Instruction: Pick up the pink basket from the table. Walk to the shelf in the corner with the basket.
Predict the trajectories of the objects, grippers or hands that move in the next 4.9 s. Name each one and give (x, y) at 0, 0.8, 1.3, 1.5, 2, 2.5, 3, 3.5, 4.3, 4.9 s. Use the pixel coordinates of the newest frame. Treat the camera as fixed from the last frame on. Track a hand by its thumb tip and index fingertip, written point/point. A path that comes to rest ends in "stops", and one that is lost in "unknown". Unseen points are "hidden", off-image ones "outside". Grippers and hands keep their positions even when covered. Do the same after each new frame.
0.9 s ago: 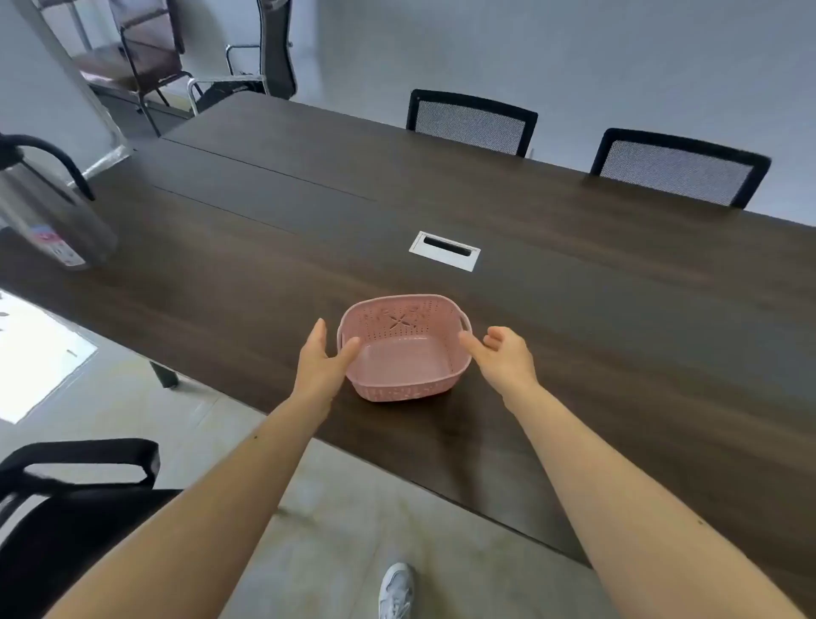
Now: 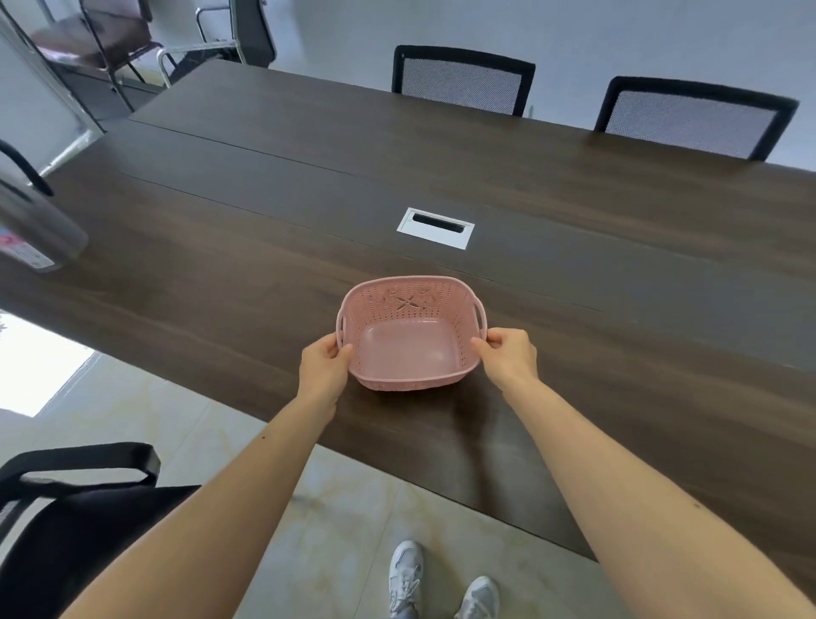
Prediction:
pink plastic basket: (411, 333) (612, 357) outside outside outside outside outside outside outside outside
left hand: (350, 345)/(355, 336) (530, 340)/(552, 336) (744, 416)/(789, 430) outside outside outside outside outside outside outside
right hand: (475, 340)/(471, 348) (682, 408)/(673, 424) outside outside outside outside outside outside outside outside

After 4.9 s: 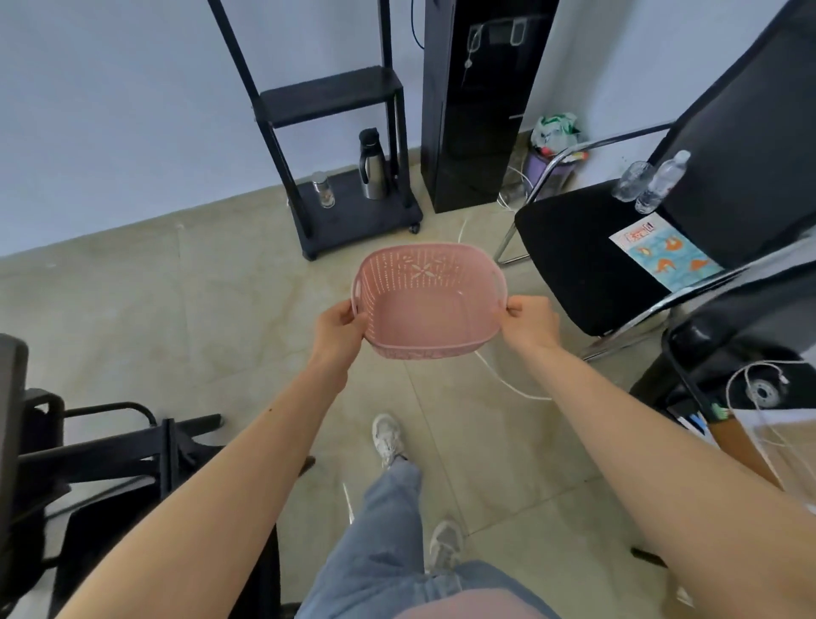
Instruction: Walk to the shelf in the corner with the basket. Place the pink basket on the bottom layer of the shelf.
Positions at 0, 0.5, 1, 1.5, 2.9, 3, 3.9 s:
pink plastic basket: (430, 301) (371, 171) (339, 90) (316, 48) (317, 60) stops
left hand: (365, 323)/(379, 312) (321, 189)/(328, 175) (297, 108)/(305, 96) (279, 59)/(285, 52) (288, 63)/(295, 60) (288, 66)/(294, 62) (287, 75)/(293, 77)
right hand: (504, 316)/(510, 325) (434, 184)/(430, 193) (390, 96)/(385, 104) (360, 50)/(355, 56) (345, 62)/(347, 67) stops

